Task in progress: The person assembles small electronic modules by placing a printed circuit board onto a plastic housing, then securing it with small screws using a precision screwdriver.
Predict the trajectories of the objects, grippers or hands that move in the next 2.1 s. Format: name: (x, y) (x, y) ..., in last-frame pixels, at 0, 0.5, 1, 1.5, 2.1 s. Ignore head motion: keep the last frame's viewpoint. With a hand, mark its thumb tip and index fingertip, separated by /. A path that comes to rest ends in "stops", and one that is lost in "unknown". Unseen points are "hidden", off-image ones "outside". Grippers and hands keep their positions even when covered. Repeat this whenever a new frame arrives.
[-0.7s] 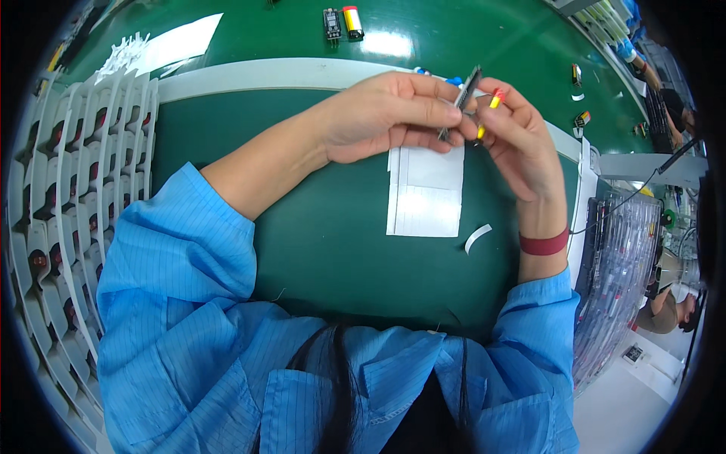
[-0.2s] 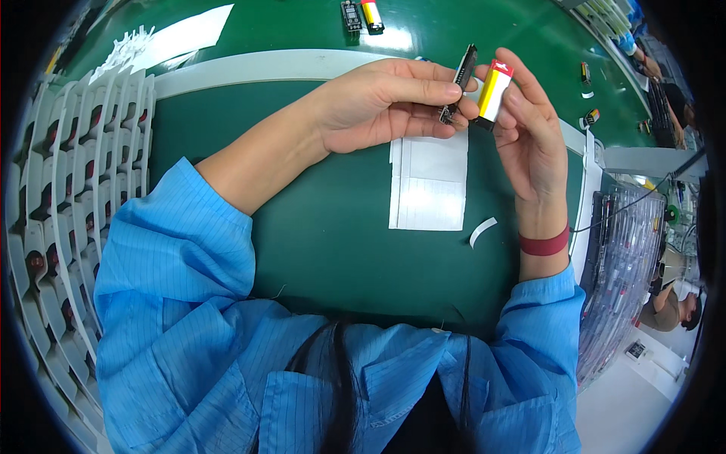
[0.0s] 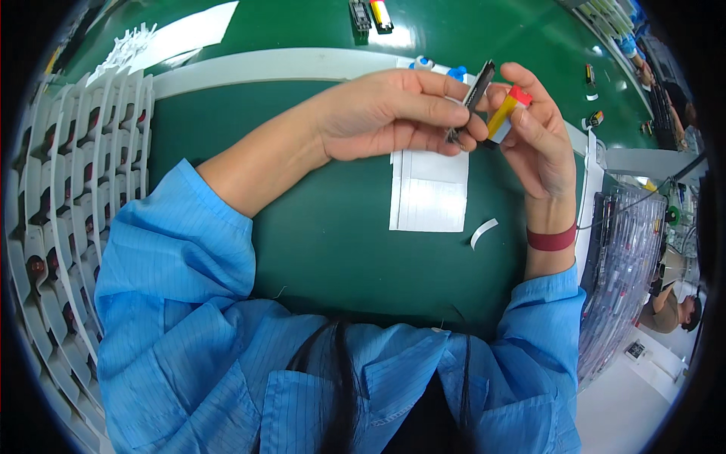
yellow and silver battery with red end: (506, 115) (503, 125) (483, 118) (483, 108) (473, 115)
left hand: (460, 106)/(481, 106) (465, 112)/(481, 112) (465, 123)/(476, 107) (468, 126)/(480, 111) (473, 145)/(486, 136)
right hand: (517, 107)/(499, 59) (518, 126)/(500, 73) (482, 104)/(499, 84) (476, 102)/(500, 89) (493, 98)/(495, 81)

